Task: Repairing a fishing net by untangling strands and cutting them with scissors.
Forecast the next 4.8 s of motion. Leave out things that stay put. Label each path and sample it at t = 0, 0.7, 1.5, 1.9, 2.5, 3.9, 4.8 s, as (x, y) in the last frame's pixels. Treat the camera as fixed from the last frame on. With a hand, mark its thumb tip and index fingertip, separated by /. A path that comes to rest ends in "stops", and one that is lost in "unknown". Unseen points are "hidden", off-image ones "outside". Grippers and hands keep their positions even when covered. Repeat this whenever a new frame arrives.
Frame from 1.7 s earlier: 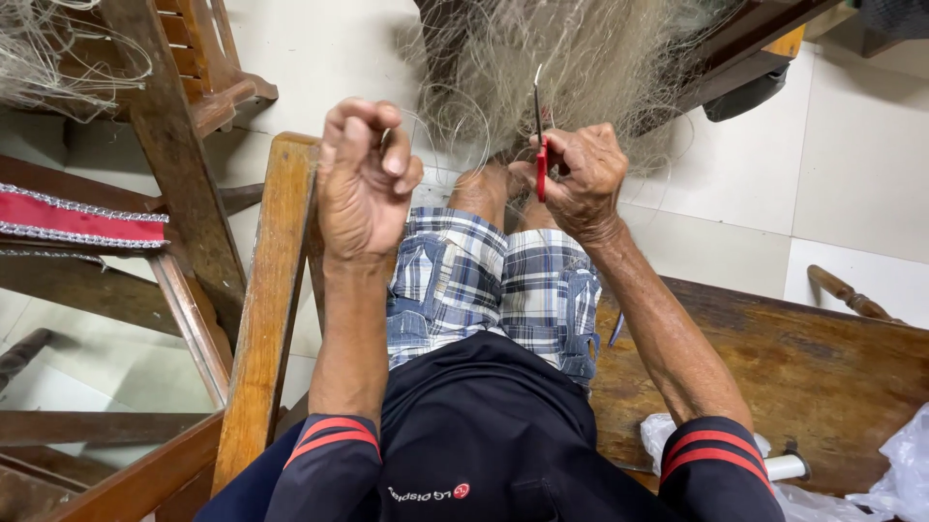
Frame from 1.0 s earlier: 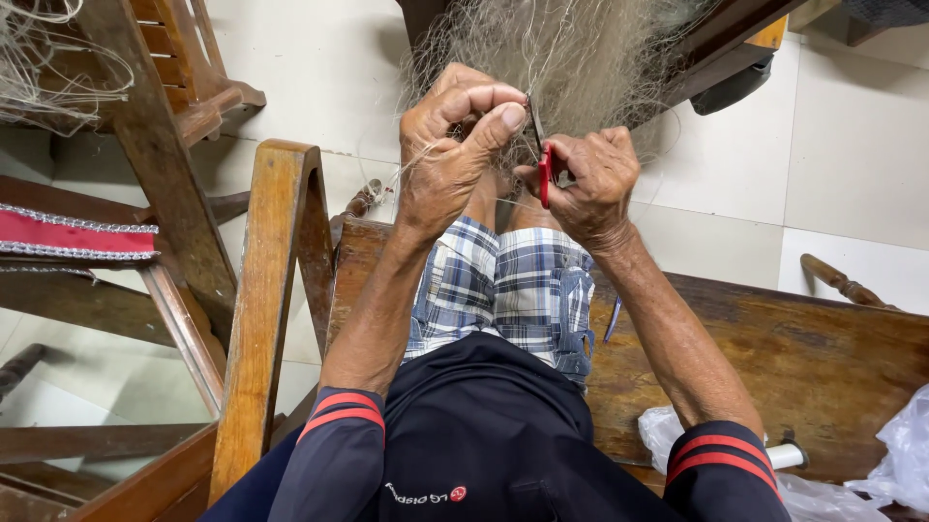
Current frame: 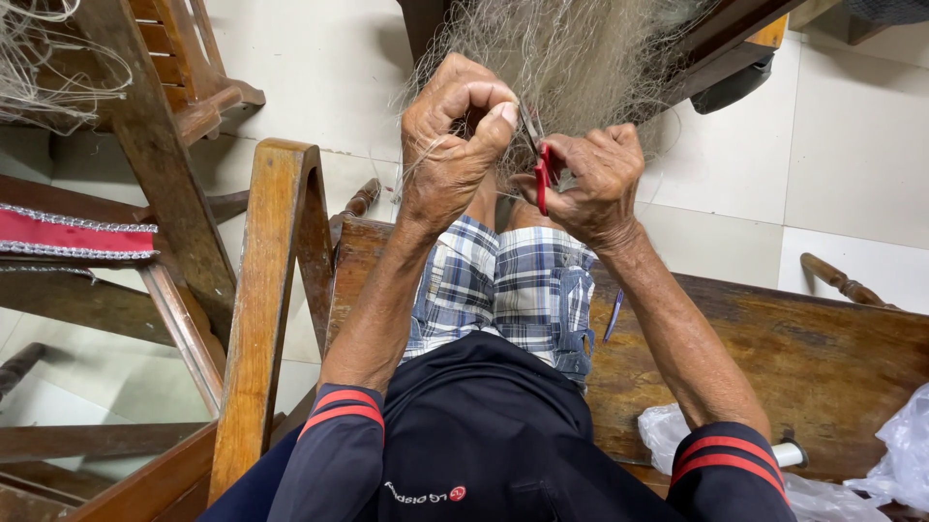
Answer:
red-handled scissors: (541, 160) (567, 165) (637, 205) (599, 200) (526, 182) (498, 163) (526, 169)
tangled nylon fishing net: (559, 61) (550, 64) (554, 80) (551, 82) (554, 81) (570, 92) (567, 89)
left hand: (509, 104)/(512, 114) (508, 104)/(509, 112) (434, 158)/(440, 152) (367, 176)/(373, 176) (355, 202)/(361, 206) (350, 222)/(355, 224) (329, 214)/(337, 214)
right hand: (506, 184)/(541, 154) (530, 196)/(567, 153) (591, 217)/(620, 181) (555, 216)/(575, 184) (500, 218)/(506, 174) (464, 186)/(481, 153) (485, 188)/(508, 159)

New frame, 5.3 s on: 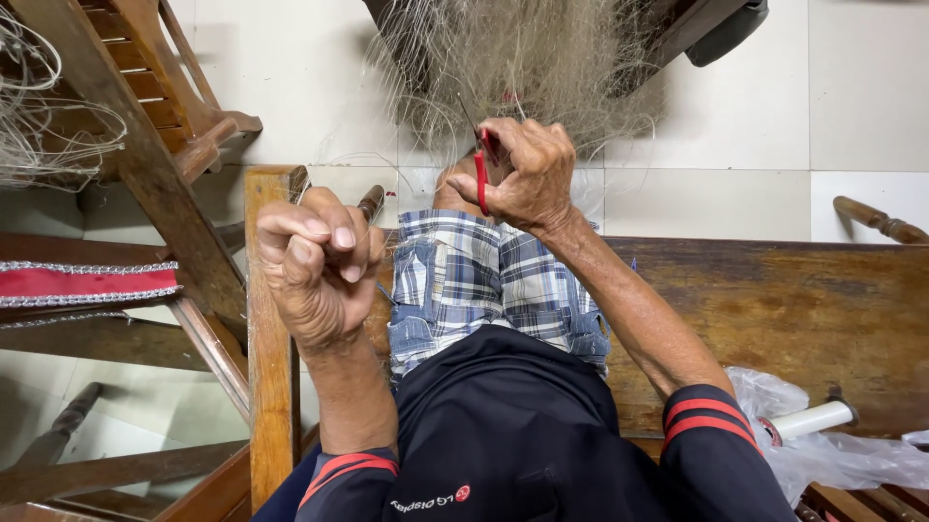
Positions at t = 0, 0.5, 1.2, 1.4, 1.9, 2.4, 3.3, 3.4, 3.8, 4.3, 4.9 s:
red-handled scissors: (479, 155) (470, 145) (468, 140) (469, 140) (474, 152) (469, 147) (474, 151) (474, 151) (471, 152) (498, 166) (632, 243)
left hand: (307, 240)/(316, 239) (302, 241)/(311, 240) (301, 244)/(311, 242) (302, 241)/(311, 240) (297, 245)/(306, 244) (296, 245)/(306, 244) (289, 239)/(298, 238) (290, 238)/(298, 239) (289, 237)/(297, 235) (265, 229)/(275, 227) (279, 234)/(286, 234)
right hand: (445, 176)/(479, 131) (443, 166)/(473, 128) (437, 159)/(470, 127) (438, 157)/(469, 132) (440, 175)/(472, 149) (431, 171)/(468, 140) (434, 173)/(471, 148) (436, 173)/(471, 150) (434, 175)/(470, 148) (468, 200)/(494, 156) (594, 266)/(595, 214)

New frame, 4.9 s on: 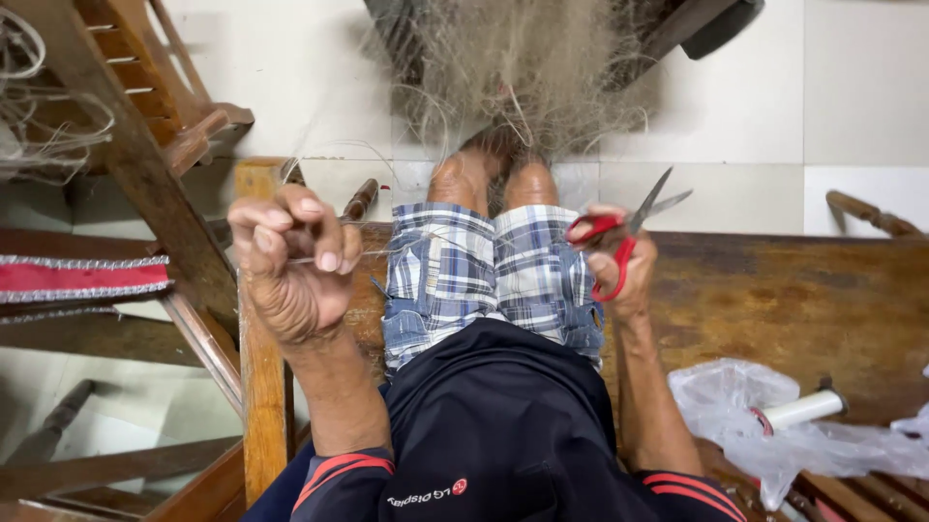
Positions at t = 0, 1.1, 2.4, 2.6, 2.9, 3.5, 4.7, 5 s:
red-handled scissors: (626, 236) (724, 268) (531, 302) (583, 281) (586, 244) (627, 207) (823, 276) (855, 289)
tangled nylon fishing net: (515, 70) (539, 79) (550, 80) (543, 90) (541, 90) (514, 90) (531, 115) (519, 124)
left hand: (267, 228)/(275, 228) (234, 222)/(244, 194) (254, 269)/(332, 252) (129, 329)/(202, 287) (180, 448)/(91, 398) (118, 416)/(112, 371) (256, 222)/(244, 204) (256, 213)/(249, 196)
right hand: (587, 260)/(589, 208) (734, 280)/(698, 251) (514, 331)/(494, 299) (580, 296)/(552, 278) (599, 239)/(571, 233) (648, 204)/(618, 198) (844, 286)/(794, 261) (889, 303)/(838, 263)

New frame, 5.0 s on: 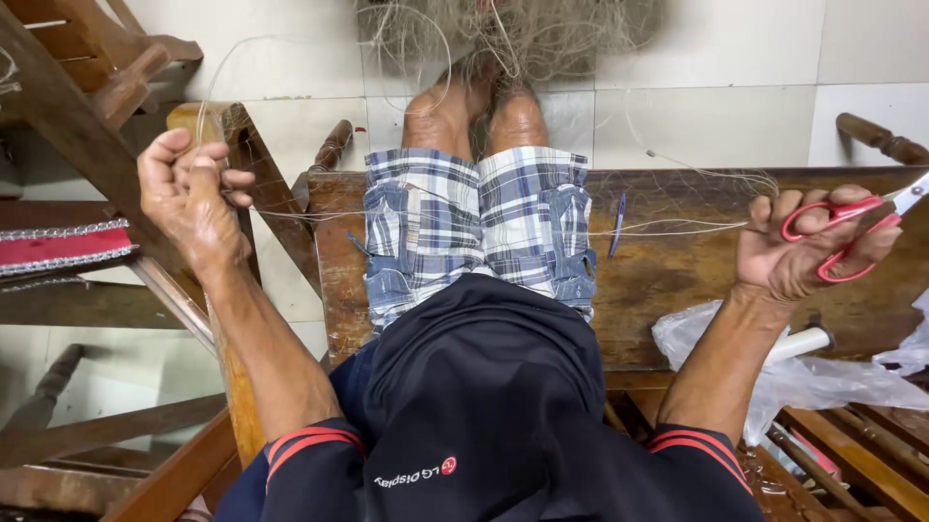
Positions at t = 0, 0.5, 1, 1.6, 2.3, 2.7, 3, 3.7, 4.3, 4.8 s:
red-handled scissors: (864, 220) (912, 233) (880, 248) (677, 280) (599, 234) (610, 168) (719, 163) (786, 203) (803, 209) (791, 220)
tangled nylon fishing net: (493, 36) (523, 13) (516, 0) outside (525, 3) (516, 6) outside (509, 6) outside outside
left hand: (200, 158)/(188, 138) (225, 141)/(227, 120) (515, 274)/(529, 274) (525, 227)/(548, 192) (342, 300)/(392, 226) (247, 344)/(308, 265) (4, 321)/(11, 214) (192, 198)/(243, 162) (272, 193)/(309, 171) (322, 179)/(332, 163)
right hand: (899, 234)/(848, 192) (928, 247)/(871, 215) (891, 282)/(831, 231) (664, 320)/(632, 270) (602, 242)/(572, 231) (626, 165)/(590, 154) (744, 167)/(708, 143) (806, 205)/(764, 185) (824, 215)/(782, 188) (815, 229)/(769, 200)

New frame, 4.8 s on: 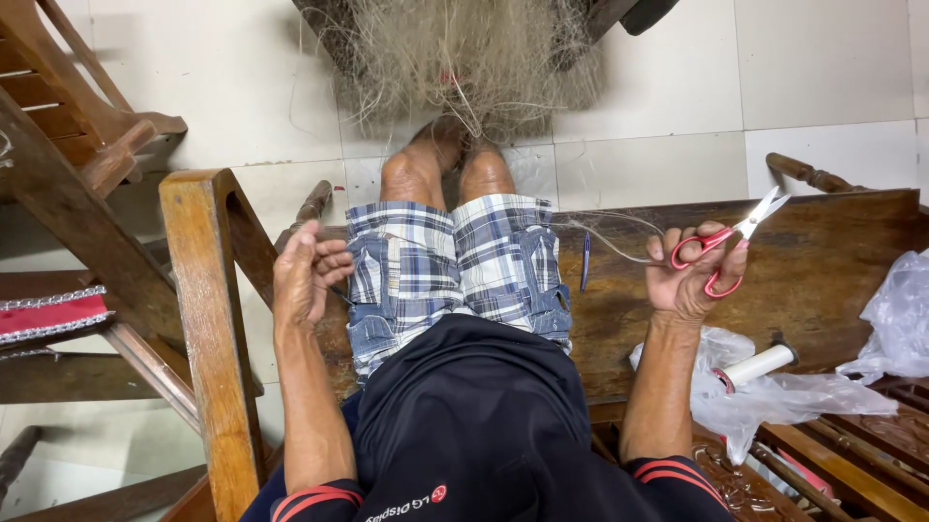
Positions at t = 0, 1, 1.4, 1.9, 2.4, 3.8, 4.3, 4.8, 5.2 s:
red-handled scissors: (730, 242) (598, 291) (582, 276) (575, 211) (662, 220) (602, 200) (700, 201) (790, 211) (806, 205)
tangled nylon fishing net: (462, 61) (470, 73) (467, 83) (450, 91) (450, 91) (454, 86) (448, 83) (448, 59) (438, 38)
left hand: (303, 233)/(312, 218) (442, 255)/(462, 249) (399, 291)/(413, 283) (304, 303)/(340, 288) (192, 248)/(225, 231) (219, 259)/(254, 245) (221, 260)/(245, 251) (175, 263)/(189, 262) (122, 243)/(162, 259)
right hand: (751, 248)/(709, 226) (582, 332)/(558, 291) (578, 303)/(548, 276) (592, 215)/(552, 207) (681, 223)/(642, 204) (606, 197)/(582, 187) (721, 205)/(687, 179) (816, 216)/(782, 188) (829, 200)/(796, 182)

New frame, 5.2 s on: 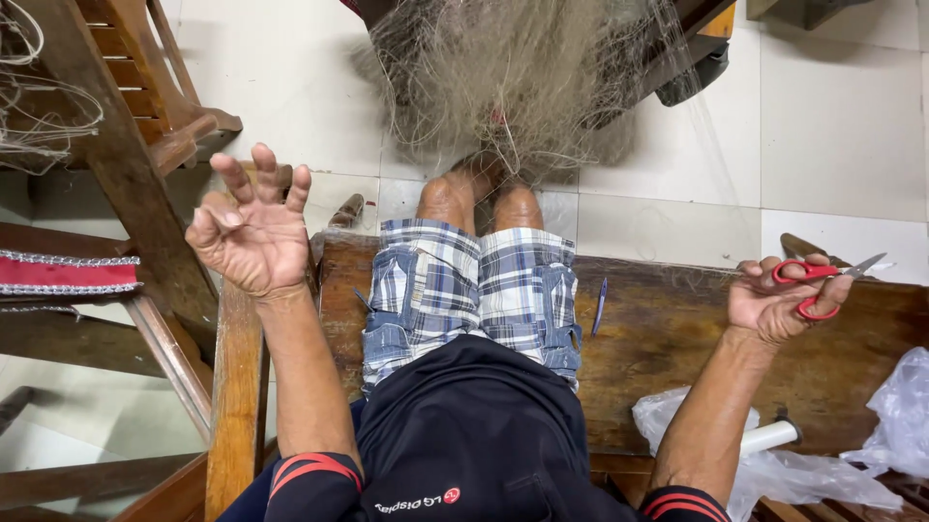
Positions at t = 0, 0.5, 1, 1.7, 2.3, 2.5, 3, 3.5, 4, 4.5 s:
red-handled scissors: (829, 280) (824, 274) (822, 276) (862, 297) (890, 296) (900, 300) (899, 320) (780, 328) (784, 323) (730, 280)
tangled nylon fishing net: (515, 80) (510, 82) (509, 85) (537, 113) (526, 107) (531, 108) (548, 113) (536, 117) (564, 118) (557, 118)
left hand: (202, 213)/(230, 234) (201, 193)/(232, 214) (214, 188)/(245, 205) (296, 199)/(307, 205) (234, 195)/(246, 201) (268, 197)/(272, 205) (372, 228)/(375, 230) (600, 319)/(621, 300) (461, 302)/(495, 312) (353, 285)/(380, 295)
right hand: (852, 278)/(821, 257) (852, 271)/(821, 255) (847, 272)/(815, 257) (879, 307)/(842, 277) (915, 306)/(881, 272) (924, 310)/(875, 277) (915, 340)/(874, 299) (781, 349)/(747, 308) (785, 356)/(746, 309) (731, 296)/(701, 263)

